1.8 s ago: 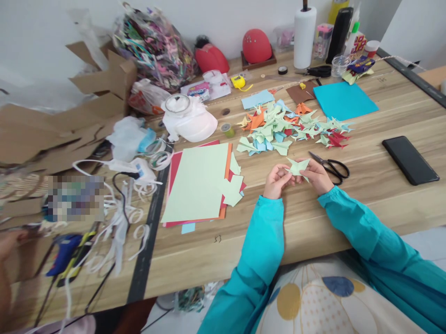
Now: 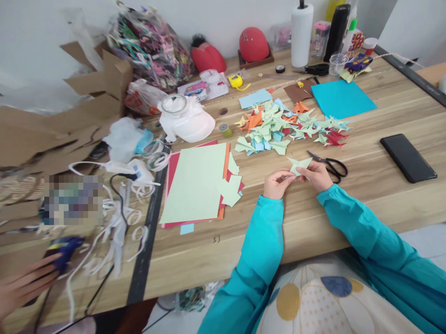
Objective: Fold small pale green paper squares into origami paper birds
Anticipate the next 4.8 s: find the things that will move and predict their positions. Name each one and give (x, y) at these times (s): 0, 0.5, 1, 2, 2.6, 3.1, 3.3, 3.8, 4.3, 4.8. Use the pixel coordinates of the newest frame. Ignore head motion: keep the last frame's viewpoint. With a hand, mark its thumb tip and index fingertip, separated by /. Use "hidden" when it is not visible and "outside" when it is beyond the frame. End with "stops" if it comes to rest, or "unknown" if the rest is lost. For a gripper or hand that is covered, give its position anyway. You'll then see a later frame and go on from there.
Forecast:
left hand: (296, 177)/(295, 176) (296, 176)/(290, 175) (295, 176)/(293, 177) (292, 173)/(287, 173) stops
right hand: (296, 169)/(296, 171) (293, 177)/(296, 171) (295, 178)/(295, 177) (293, 177)/(293, 175) (292, 180)/(292, 179) (296, 174)/(294, 176) stops

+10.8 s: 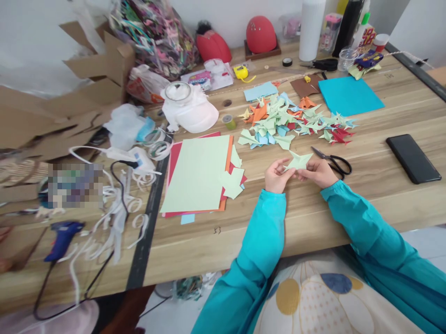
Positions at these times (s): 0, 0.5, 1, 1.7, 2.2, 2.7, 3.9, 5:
pale green origami bird: (300, 162) (299, 164) (299, 165) (298, 166) (298, 162) (300, 170) (295, 165) (290, 160)
right hand: (297, 172)/(300, 175) (296, 175)/(296, 174) (296, 175)/(297, 178) (301, 176)/(298, 178) (303, 163)/(305, 170) (300, 167)/(307, 173) (297, 177)/(299, 176) (295, 177)/(292, 170)

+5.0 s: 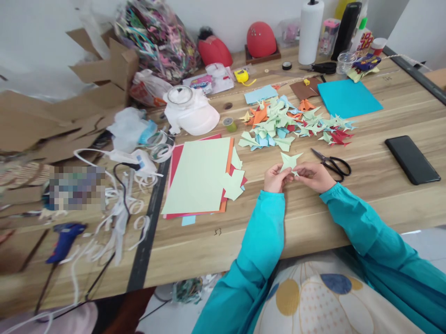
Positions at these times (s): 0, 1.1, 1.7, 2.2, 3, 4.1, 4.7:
right hand: (295, 179)/(291, 172) (298, 170)/(299, 169) (299, 168)/(303, 168) stops

